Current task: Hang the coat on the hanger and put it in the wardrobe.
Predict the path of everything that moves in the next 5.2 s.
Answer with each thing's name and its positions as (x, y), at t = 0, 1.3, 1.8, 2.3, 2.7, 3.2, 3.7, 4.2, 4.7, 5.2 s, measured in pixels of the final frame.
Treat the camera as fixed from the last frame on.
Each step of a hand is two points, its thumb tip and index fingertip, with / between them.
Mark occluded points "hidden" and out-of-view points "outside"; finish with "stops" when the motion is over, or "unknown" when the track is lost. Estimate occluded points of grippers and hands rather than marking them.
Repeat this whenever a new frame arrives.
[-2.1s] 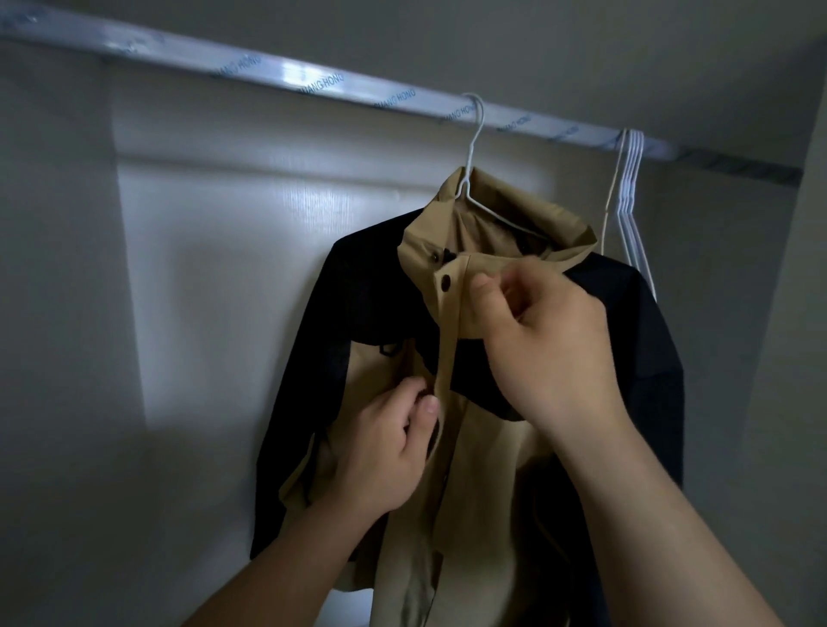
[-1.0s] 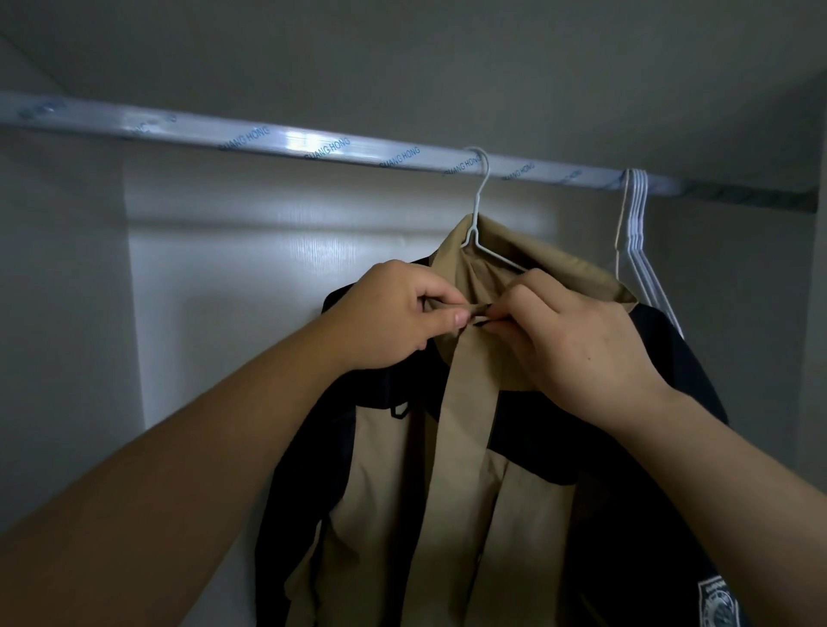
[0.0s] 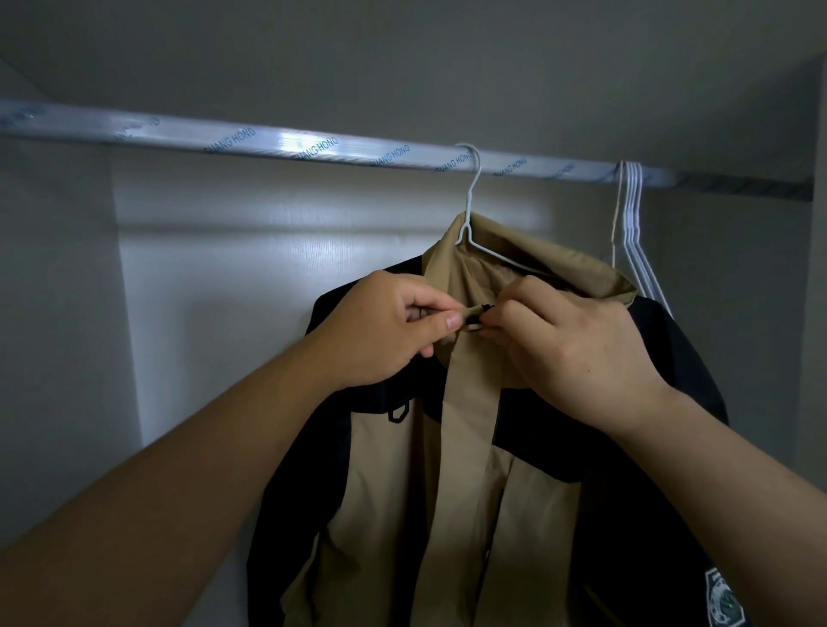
tan and black coat: (478, 472) (479, 480) (490, 474) (487, 471) (494, 472) (487, 442) (486, 482) (513, 561) (490, 556) (482, 564)
left hand: (456, 319)/(469, 316) (476, 325)/(478, 314) (488, 321)/(484, 305) (479, 318)/(477, 319) (481, 329)/(483, 292) outside outside outside outside outside
right hand: (500, 322)/(500, 316) (504, 314)/(492, 303) (500, 317)/(500, 301) (503, 319)/(520, 314) (507, 331)/(520, 326) outside outside outside outside outside

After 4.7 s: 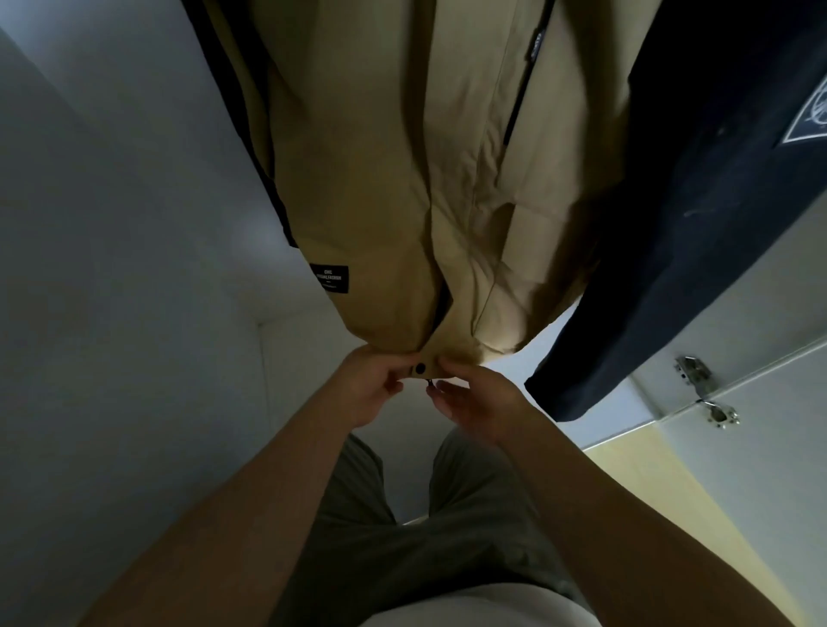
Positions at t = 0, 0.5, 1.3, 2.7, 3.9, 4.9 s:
tan and black coat: (498, 129) (486, 134) (497, 140) outside outside outside
left hand: (422, 360)/(419, 349) (417, 351)/(414, 347) (427, 348)/(422, 340) (390, 209)/(382, 197) outside outside
right hand: (433, 363)/(438, 368) (419, 369)/(427, 352) (434, 377)/(424, 358) (464, 179)/(477, 181) unknown

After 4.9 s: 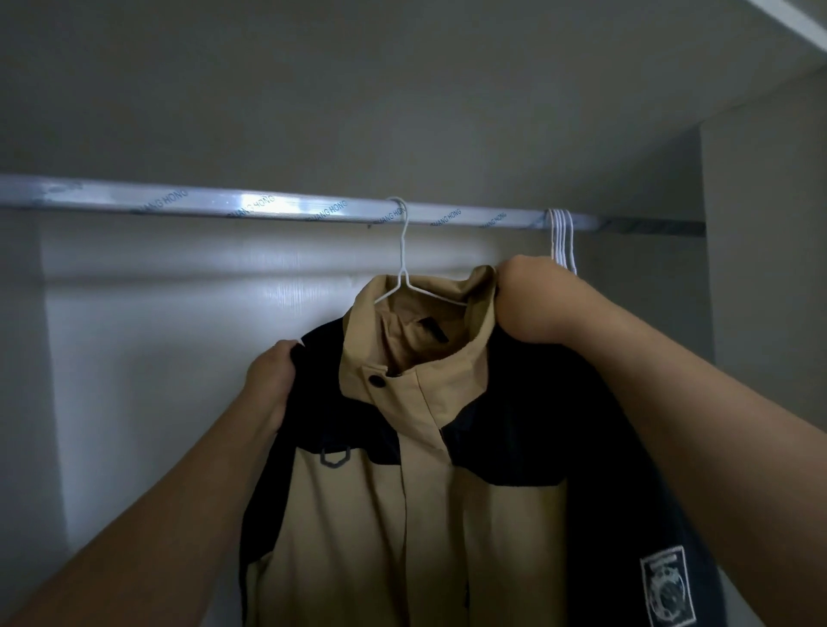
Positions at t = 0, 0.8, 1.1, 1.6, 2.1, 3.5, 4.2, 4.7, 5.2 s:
tan and black coat: (446, 491) (451, 478) (439, 480) (439, 476) (448, 471) (438, 473) (477, 530) (402, 592) outside
white wire hanger: (404, 282) (423, 283) (421, 285) (422, 285) (422, 285) (417, 283) (424, 216) (366, 236) (85, 234)
left hand: (302, 352)/(308, 356) (353, 289)/(348, 326) (347, 309)/(357, 320) (369, 308)/(358, 300) (345, 309)/(357, 289) (327, 333)/(333, 349) (436, 290)/(454, 269) (357, 320)/(365, 335) (60, 342)/(87, 351)
right hand: (503, 294)/(506, 305) (488, 269)/(491, 300) (473, 311)/(478, 314) (512, 276)/(494, 280) (486, 268)/(495, 274) (473, 301)/(510, 344) (509, 358)/(532, 412) (373, 411)/(385, 437) (41, 481)/(40, 510)

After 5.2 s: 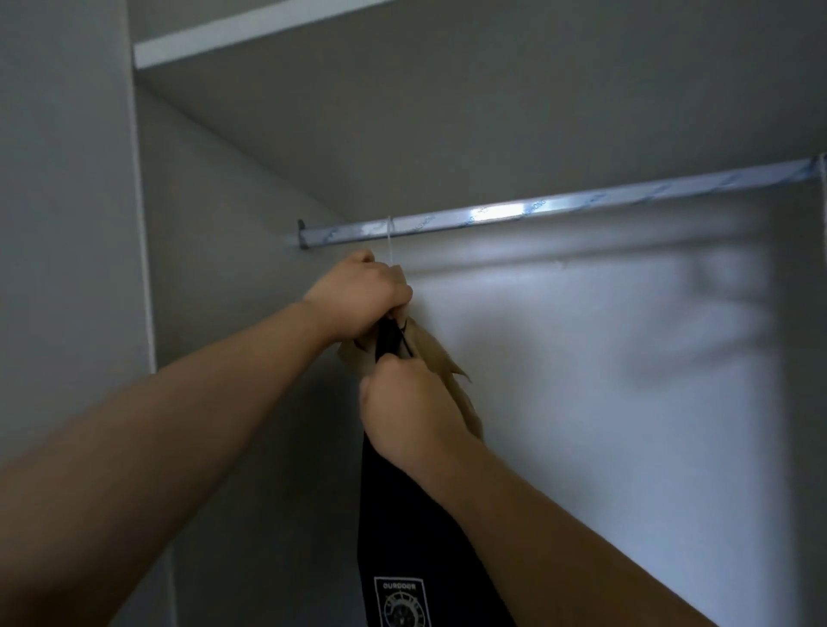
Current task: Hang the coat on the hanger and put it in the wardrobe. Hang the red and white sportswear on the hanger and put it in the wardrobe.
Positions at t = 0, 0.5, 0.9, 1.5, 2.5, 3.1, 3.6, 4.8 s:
tan and black coat: (413, 517) (366, 509) (339, 496) stops
white wire hanger: (390, 252) (329, 252) stops
left hand: (381, 309)/(391, 314) (313, 301)/(319, 297) (432, 397)/(423, 392) outside unknown
right hand: (379, 372)/(378, 387) (305, 386)/(311, 396) (489, 437)/(475, 455) outside unknown

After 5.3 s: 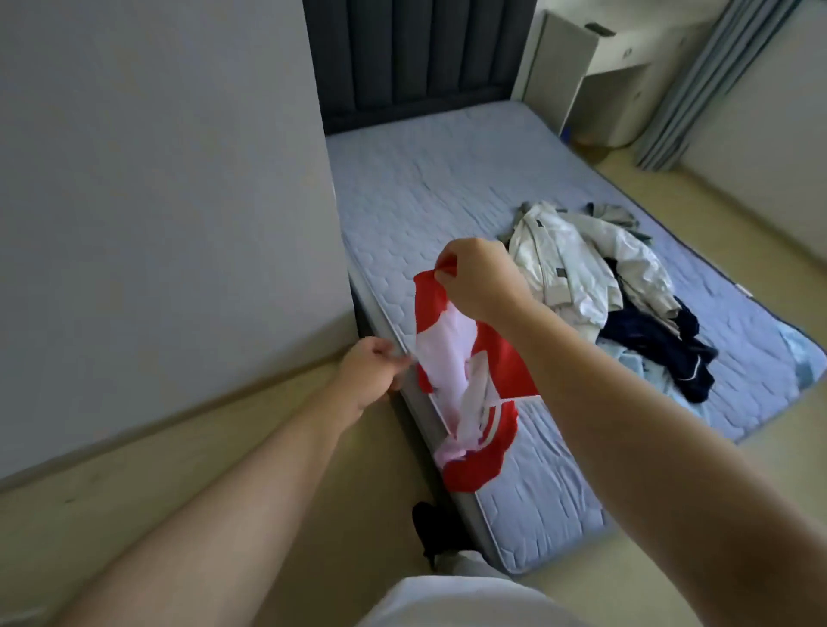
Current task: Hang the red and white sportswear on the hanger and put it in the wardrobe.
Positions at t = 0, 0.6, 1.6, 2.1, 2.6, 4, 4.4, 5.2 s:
red and white sports jacket: (465, 381) (211, 431) hidden hidden hidden hidden hidden hidden
left hand: (411, 354)/(399, 354) (37, 445)/(5, 399) unknown
right hand: (445, 271)/(438, 270) (139, 382)/(134, 317) outside unknown

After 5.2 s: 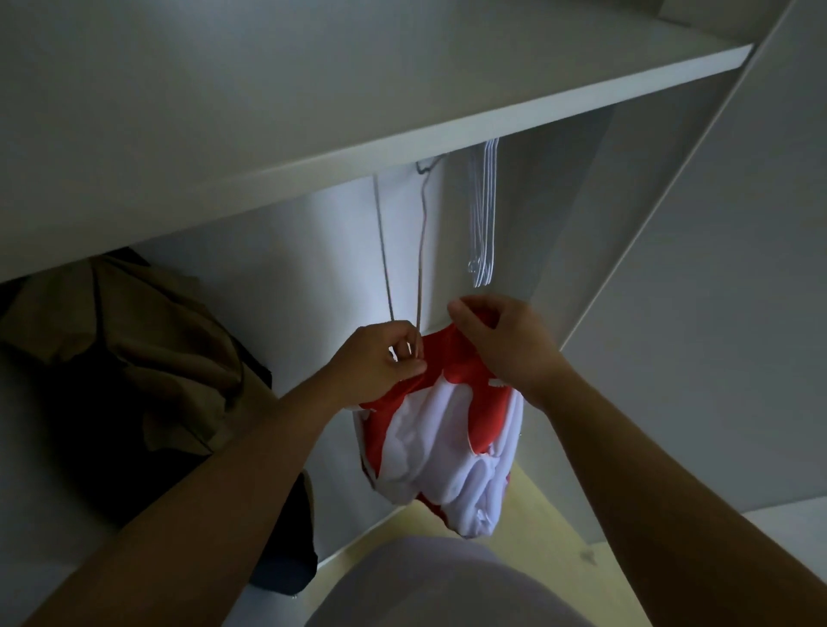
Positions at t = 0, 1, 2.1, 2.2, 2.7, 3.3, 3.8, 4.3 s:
red and white sports jacket: (439, 427) (511, 463) (479, 394) (476, 392) (481, 409) (487, 391) (485, 375) (474, 366)
pale pink wire hanger: (403, 246) (637, 323) (568, 411) (564, 408) (542, 378) (537, 368) (527, 359) (487, 330)
left hand: (421, 365)/(414, 360) (412, 403)/(421, 388) (401, 287)/(414, 281) (416, 274)/(408, 283) (473, 301)/(458, 332) (488, 334)/(513, 309) (510, 316)/(485, 309) (465, 280)/(409, 304)
right hand: (452, 300)/(450, 305) (601, 337)/(597, 371) (582, 384)/(586, 413) (576, 377)/(590, 410) (528, 339)/(579, 386) (532, 329)/(534, 359) (546, 312)/(574, 336) (575, 317)/(600, 341)

